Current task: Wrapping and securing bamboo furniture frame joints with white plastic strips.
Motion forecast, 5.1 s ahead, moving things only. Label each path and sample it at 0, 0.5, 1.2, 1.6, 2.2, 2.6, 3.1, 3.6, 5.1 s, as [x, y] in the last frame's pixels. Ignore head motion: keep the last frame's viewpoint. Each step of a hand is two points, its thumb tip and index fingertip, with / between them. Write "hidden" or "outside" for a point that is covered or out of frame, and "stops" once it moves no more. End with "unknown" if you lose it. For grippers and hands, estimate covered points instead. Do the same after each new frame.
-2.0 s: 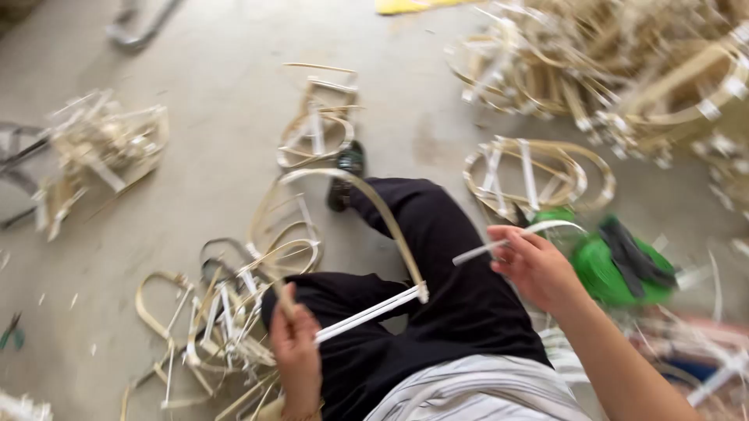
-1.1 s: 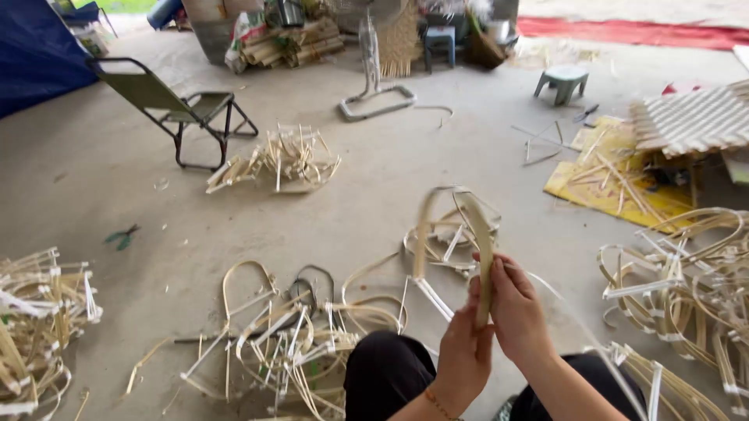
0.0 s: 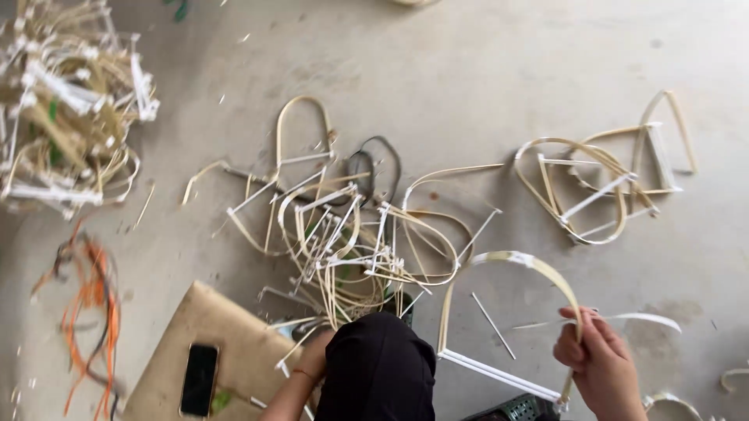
U-shaped bamboo frame with white crossbars: [510, 322] [531, 408] outside outside outside outside outside outside outside
white plastic binding strip: [609, 318] [705, 397] [628, 384] [638, 389] outside outside outside outside outside
left hand: [340, 335]/[337, 335] [502, 381]/[496, 390] [498, 399]/[482, 411] [503, 399]/[487, 416] [513, 381]/[508, 404] [520, 397]/[514, 413] [516, 399]/[524, 400] [515, 409]/[535, 414] outside
right hand: [587, 319]/[563, 314] [610, 382]/[583, 369] [613, 392]/[588, 374] [626, 403]/[599, 385] outside outside outside [553, 402]/[565, 401] outside

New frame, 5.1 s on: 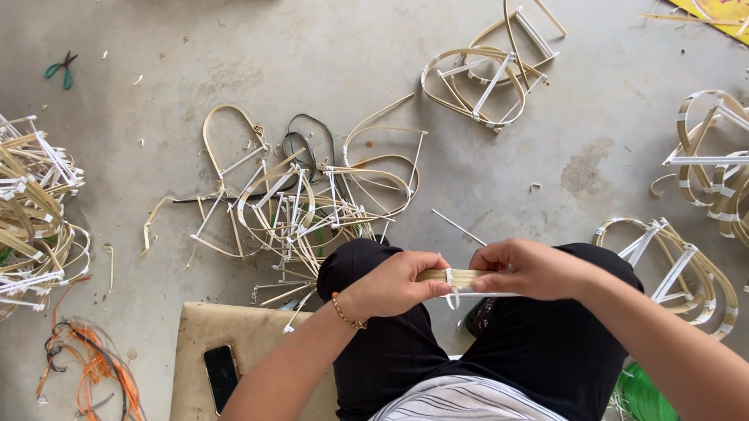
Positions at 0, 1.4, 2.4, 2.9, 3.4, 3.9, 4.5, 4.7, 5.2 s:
U-shaped bamboo frame with white crossbars: [466, 282] [475, 289] [467, 283] [475, 288] [471, 283] [463, 282] [474, 290] [480, 290] [472, 270]
white plastic binding strip: [452, 292] [470, 202] [488, 331] [463, 243] [473, 346] [536, 231] [497, 190] [460, 216] [447, 212]
left hand: [449, 290]/[450, 286] [461, 309]/[449, 285] [445, 297]/[445, 276] [450, 302]/[457, 278] [445, 296]/[446, 278] [446, 297]/[452, 276] [459, 303]/[452, 279] [461, 308]/[449, 283] [409, 251]/[433, 235]
right hand: [473, 276]/[473, 287] [447, 249]/[465, 266] [452, 333]/[460, 313] [458, 253]/[475, 275] [455, 336]/[460, 323] [477, 304]/[475, 303] [466, 265]/[467, 269] [451, 249]/[455, 260] [486, 209]/[474, 215]

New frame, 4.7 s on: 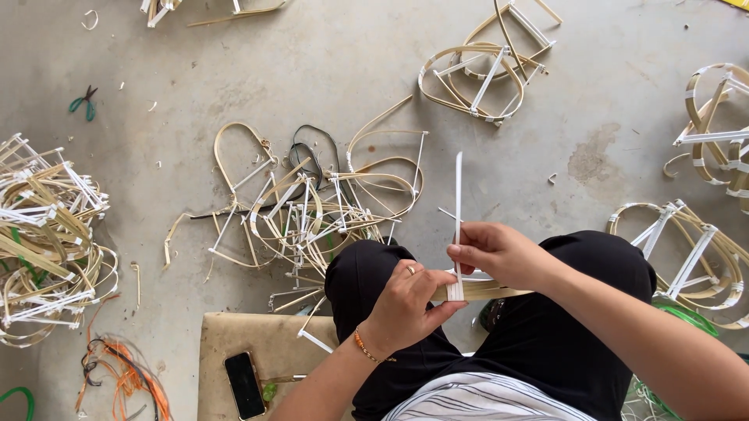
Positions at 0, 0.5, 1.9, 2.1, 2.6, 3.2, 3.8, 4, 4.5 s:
U-shaped bamboo frame with white crossbars: [482, 289] [473, 269] [536, 214] [536, 210] [524, 205] [544, 215] [519, 202] [542, 207] [552, 207]
white plastic binding strip: [459, 216] [445, 213] [472, 208] [466, 212] [467, 216] [471, 211] [470, 217] [474, 212] [482, 211]
left hand: [465, 308]/[450, 283] [410, 253]/[432, 236] [427, 236]/[450, 243] [429, 238]/[451, 244] [423, 232]/[444, 246] [440, 240]/[459, 250] [434, 232]/[454, 246] [434, 231]/[456, 248] [437, 231]/[460, 248]
right hand: [452, 249]/[457, 260] [488, 208]/[477, 214] [455, 225]/[458, 217] [452, 238]/[452, 228] [444, 240]/[448, 233] [454, 232]/[456, 226] [449, 235]/[451, 226] [455, 232]/[462, 229] [462, 227]/[464, 221]

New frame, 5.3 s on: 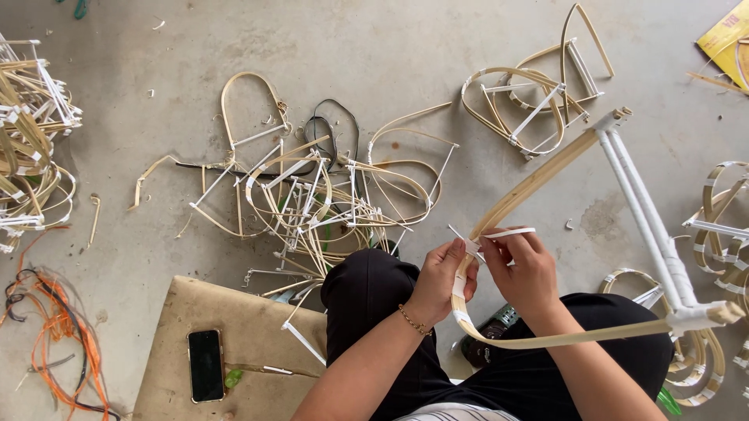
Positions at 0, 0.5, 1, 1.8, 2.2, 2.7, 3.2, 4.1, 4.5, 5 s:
U-shaped bamboo frame with white crossbars: [583, 243] [576, 237] [583, 235] [587, 239] [579, 235] [576, 228] [561, 220] [482, 211] [575, 202] [592, 187]
white plastic binding strip: [511, 233] [512, 228] [507, 224] [514, 220] [510, 215] [515, 207] [499, 204] [490, 305] [567, 346] [549, 360]
left hand: [457, 236]/[471, 260] [455, 236]/[472, 257] [458, 236]/[476, 256] [461, 236]/[479, 256] [459, 234]/[476, 253] [455, 231]/[470, 245] [433, 228]/[476, 246] [481, 253]/[497, 254] [578, 269]/[572, 283] [563, 246]/[557, 258]
right hand: [485, 241]/[489, 234] [487, 239]/[491, 233] [482, 242]/[485, 236] [490, 235]/[500, 236] [481, 247]/[484, 242] [465, 272]/[461, 253] [468, 264]/[452, 249] [544, 367]/[537, 374] outside [593, 365]/[585, 357]

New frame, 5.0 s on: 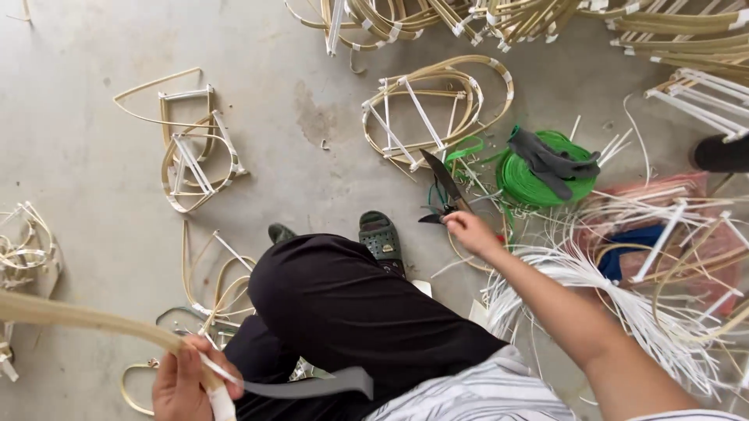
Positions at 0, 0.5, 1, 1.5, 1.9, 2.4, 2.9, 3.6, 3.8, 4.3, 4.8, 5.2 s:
U-shaped bamboo frame with white crossbars: [105, 339] outside outside outside [204, 408] [186, 324] [223, 303] [292, 255] [336, 247] [369, 307] [380, 319] [374, 331]
white plastic binding strip: [298, 387] [252, 420] outside [311, 399] [319, 352] [347, 381] [372, 380] [326, 280] stops
green-handled scissors: [445, 201] [438, 193] [453, 204] [463, 208] [473, 203] [492, 373] outside [474, 245] [474, 250] [474, 264] stops
left hand: [181, 351]/[205, 346] outside outside [223, 418]/[244, 412] [258, 396]/[266, 392] [223, 389]/[235, 384] [229, 417]/outside [281, 376]/[277, 358] [295, 362]/[289, 346] [244, 403]/[212, 387] [226, 417]/[241, 403] [222, 412]/[245, 401]
right hand: [452, 220]/[447, 219] [438, 205]/[445, 194] [447, 219]/[467, 199] [451, 221]/[470, 212] [471, 220]/[482, 207] [479, 343]/[467, 321] outside/[339, 416] [484, 247]/[493, 224] [389, 270]/[372, 259] [371, 343]/[359, 333] [397, 412]/[406, 384] outside

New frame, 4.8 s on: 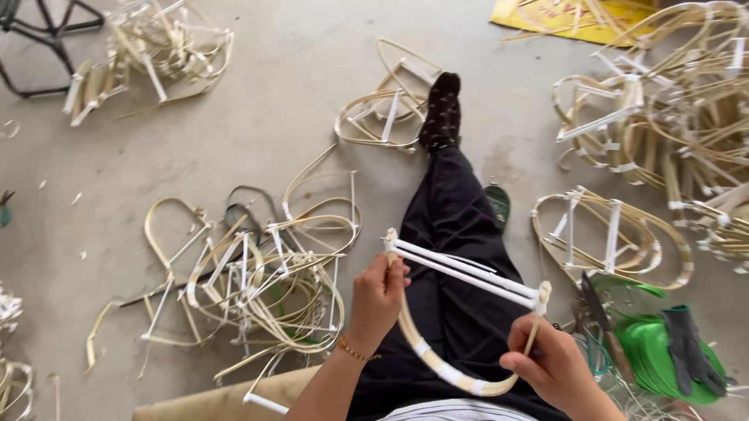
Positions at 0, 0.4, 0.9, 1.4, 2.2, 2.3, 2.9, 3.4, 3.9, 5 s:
U-shaped bamboo frame with white crossbars: [462, 316] [454, 319] [482, 267] [413, 266] [334, 127] stops
second U-shaped bamboo frame with white crossbars: [316, 246] [316, 246] [316, 246] [316, 246] [316, 246] [316, 246] [316, 246] [317, 267] [419, 258] [460, 292]
left hand: [400, 259]/[403, 263] [391, 257]/[398, 266] [416, 275]/[407, 245] [375, 253]/[371, 238] [435, 333]/[427, 292] [434, 339]/[425, 299] [355, 293]/[338, 278] [341, 294]/[342, 295] [414, 322]/[421, 319] [393, 274]/[377, 246]
right hand: [503, 358]/[517, 347] [485, 378]/[494, 334] [525, 298]/[518, 282] [524, 292]/[508, 279] [548, 286]/[548, 284] [554, 272]/[563, 269] [512, 259]/[512, 246] [447, 293]/[446, 278] [503, 224]/[462, 242] [513, 283]/[516, 253]

